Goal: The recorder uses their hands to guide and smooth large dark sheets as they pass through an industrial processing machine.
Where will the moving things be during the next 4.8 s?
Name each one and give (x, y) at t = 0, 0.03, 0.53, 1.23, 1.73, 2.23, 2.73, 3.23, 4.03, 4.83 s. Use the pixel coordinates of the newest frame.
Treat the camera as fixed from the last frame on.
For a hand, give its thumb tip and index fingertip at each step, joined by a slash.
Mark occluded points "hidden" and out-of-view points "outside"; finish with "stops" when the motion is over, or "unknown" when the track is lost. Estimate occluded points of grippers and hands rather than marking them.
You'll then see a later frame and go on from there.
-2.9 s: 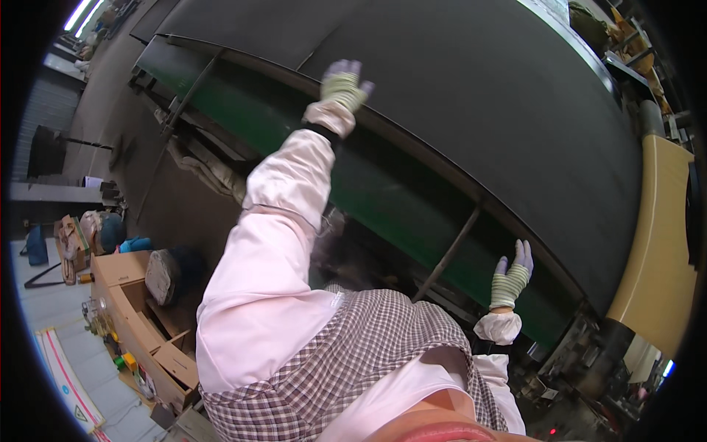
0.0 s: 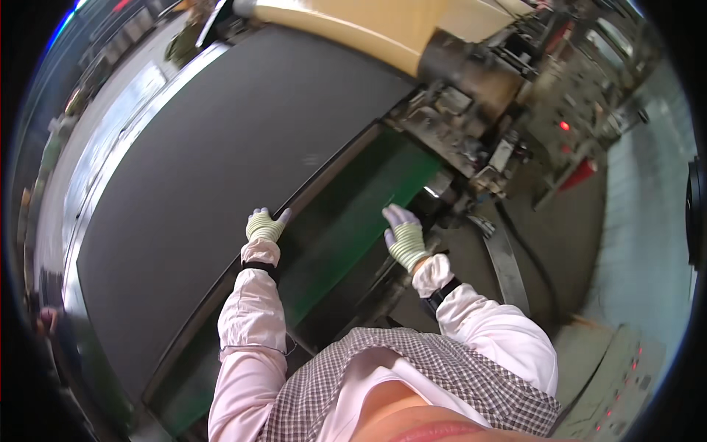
large dark sheet: (226, 166) (225, 162) (196, 187) (101, 220) (101, 220) (101, 220) (101, 220) (101, 220) hidden hidden
large dark sheet: hidden hidden hidden (93, 344) (102, 332) (126, 292) (124, 277) (126, 283) (92, 314) (112, 309)
left hand: (290, 213)/(265, 210) (292, 210)/(268, 207) (203, 274)/(193, 273) (153, 319)/(132, 324) (176, 297)/(157, 305) (150, 330)/(138, 334) (151, 346)/(142, 351) (145, 362)/(137, 363) (153, 354)/(148, 342) (175, 439)/(161, 431)
right hand: (388, 234)/(385, 212) (388, 240)/(385, 219) (378, 269)/(377, 265) (280, 268)/(273, 265) (191, 282)/(183, 276) (213, 272)/(208, 244) (238, 241)/(232, 215) (255, 197)/(246, 183) (150, 324)/(141, 319) (153, 334)/(145, 327)

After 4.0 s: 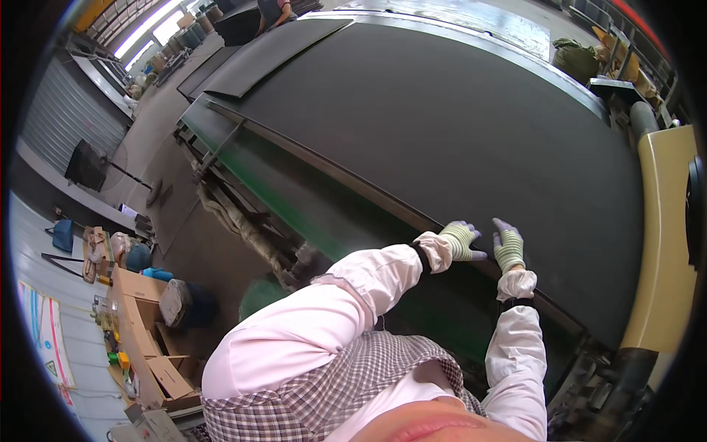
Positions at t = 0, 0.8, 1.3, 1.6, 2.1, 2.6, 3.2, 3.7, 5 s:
large dark sheet: (453, 127) (461, 151) (466, 175) (528, 157) (528, 157) (528, 157) (528, 157) (528, 157) hidden
large dark sheet: (271, 53) (271, 53) (270, 100) (291, 98) (329, 95) (356, 90) (358, 101) (381, 106) (397, 124)
left hand: (482, 258)/(475, 234) (361, 278)/(359, 255) (328, 151)/(310, 132) (368, 172)/(347, 151) (356, 144)/(350, 132) (329, 132)/(324, 123) (338, 149)/(329, 141) (400, 188)/(391, 177) (272, 137)/(258, 131)
right hand: (497, 236)/(497, 222) (477, 230)/(480, 219) (498, 260)/(509, 253) (443, 203)/(449, 191) (420, 202)/(441, 185) (461, 202)/(476, 192) (509, 237)/(518, 224) (446, 192)/(446, 178) (389, 169)/(395, 163)

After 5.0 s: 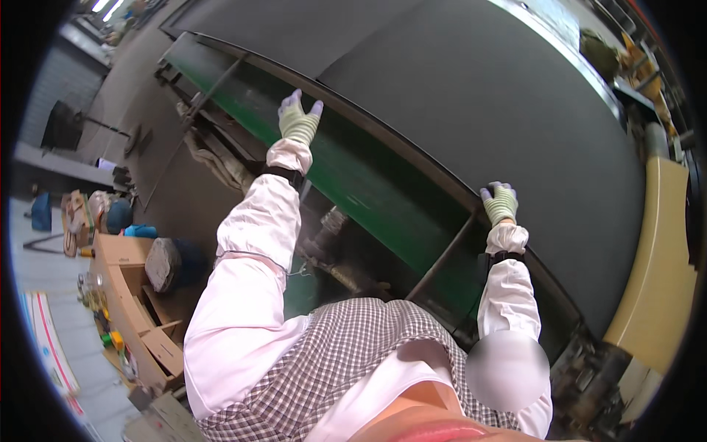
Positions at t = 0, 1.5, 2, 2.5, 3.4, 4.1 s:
large dark sheet: (497, 127) (606, 213) (606, 213) hidden hidden hidden
large dark sheet: (287, 28) (403, 56) (469, 86) (538, 139) (512, 125) (494, 125)
large dark sheet: hidden hidden hidden hidden outside (303, 39)
left hand: (321, 105)/(298, 91) (365, 105)/(354, 92) (430, 160)/(418, 143) (509, 237)/(497, 210) (399, 244)/(397, 217) (361, 99)/(343, 79)
right hand: (484, 194)/(491, 186) (514, 234)/(529, 218) (553, 276)/(565, 263) (572, 296)/(584, 284) (554, 256)/(565, 253) (514, 227)/(523, 226)

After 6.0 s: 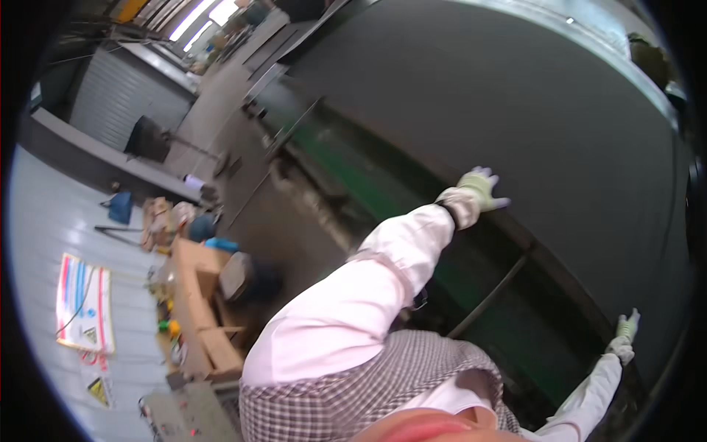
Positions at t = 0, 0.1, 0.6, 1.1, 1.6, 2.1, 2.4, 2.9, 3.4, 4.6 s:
large dark sheet: (508, 122) (491, 126) (544, 149) (541, 141) (523, 139) (537, 162) (550, 169) stops
large dark sheet: hidden hidden (303, 36) (303, 36) (303, 36) (321, 86) (353, 89) (424, 103) (424, 99) (519, 144)
left hand: (483, 210)/(469, 188) (498, 220)/(482, 195) (554, 258)/(549, 229) (519, 250)/(507, 221) (422, 195)/(415, 166) (392, 140)/(366, 116) (410, 152)/(390, 130) (489, 196)/(492, 184) (414, 167)/(405, 156) (477, 204)/(467, 183)
right hand: (614, 308)/(626, 296) (619, 309)/(630, 297) (576, 262)/(580, 254) (592, 275)/(598, 274) (557, 250)/(563, 250) (580, 271)/(592, 264) (495, 202)/(501, 185) (500, 214)/(522, 200) (548, 259)/(573, 246) (616, 291)/(626, 291)

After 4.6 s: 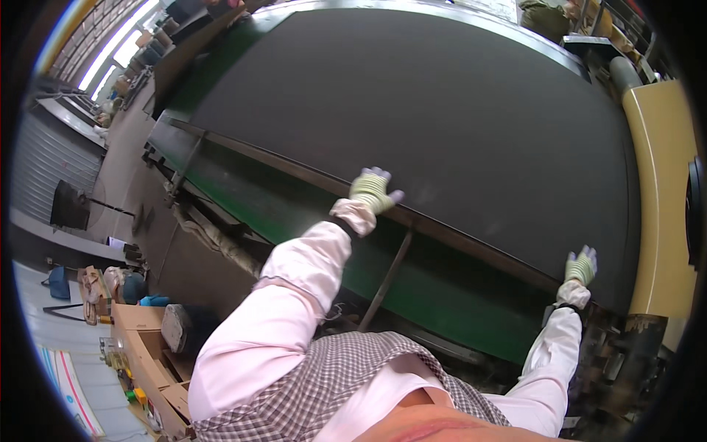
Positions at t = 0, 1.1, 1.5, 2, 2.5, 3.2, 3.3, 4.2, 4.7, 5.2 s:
large dark sheet: (431, 127) (427, 121) (457, 149) (592, 169) (592, 169) (592, 169) (592, 169) hidden hidden hidden
large dark sheet: hidden (215, 81) (233, 103) (281, 99) (326, 104) (371, 122) (381, 123) (412, 117) (400, 113) (411, 127)
large dark sheet: hidden hidden hidden hidden hidden hidden hidden (183, 79) (183, 79) (202, 117)
left hand: (397, 197)/(384, 178) (362, 200)/(355, 176) (300, 158)/(280, 139) (314, 147)/(299, 132) (291, 149)/(280, 140) (333, 165)/(319, 153) (344, 171)/(330, 158) (372, 263)/(368, 234) (304, 232)/(290, 210) (274, 139)/(259, 127)
right hand: (572, 252)/(584, 249) (446, 212)/(457, 206) (508, 240)/(523, 236) (363, 183)/(376, 162) (439, 221)/(458, 199) (549, 254)/(558, 236) (559, 258)/(567, 240) (482, 219)/(487, 215) (432, 197)/(439, 185) (459, 215)/(471, 209)

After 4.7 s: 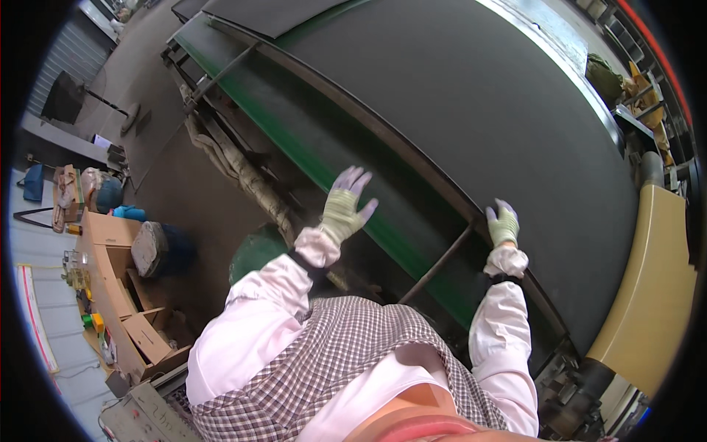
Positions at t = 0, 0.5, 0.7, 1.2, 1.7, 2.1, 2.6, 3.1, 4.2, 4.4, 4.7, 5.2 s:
large dark sheet: (492, 122) (490, 136) (496, 139) (496, 139) (496, 139) (496, 139) (496, 139) hidden hidden hidden hidden hidden
large dark sheet: (271, 13) (288, 26) (307, 30) (367, 43) (427, 64) (466, 91) (510, 140) (532, 171) (537, 136) stops
large dark sheet: hidden hidden hidden hidden hidden hidden hidden hidden outside outside outside (388, 41)
left hand: (371, 203)/(366, 175) (353, 84)/(339, 63) (365, 94)/(349, 71) (353, 80)/(344, 63) (341, 81)/(332, 70) (377, 119)/(366, 107) (440, 180)/(429, 159) (502, 247)/(495, 222) unknown
right hand: (489, 210)/(498, 201) (503, 234)/(512, 232) (494, 214)/(506, 207) (412, 148)/(432, 135) (471, 211)/(494, 202) (509, 243)/(530, 244) (543, 280)/(560, 286) (549, 299)/(563, 300) unknown

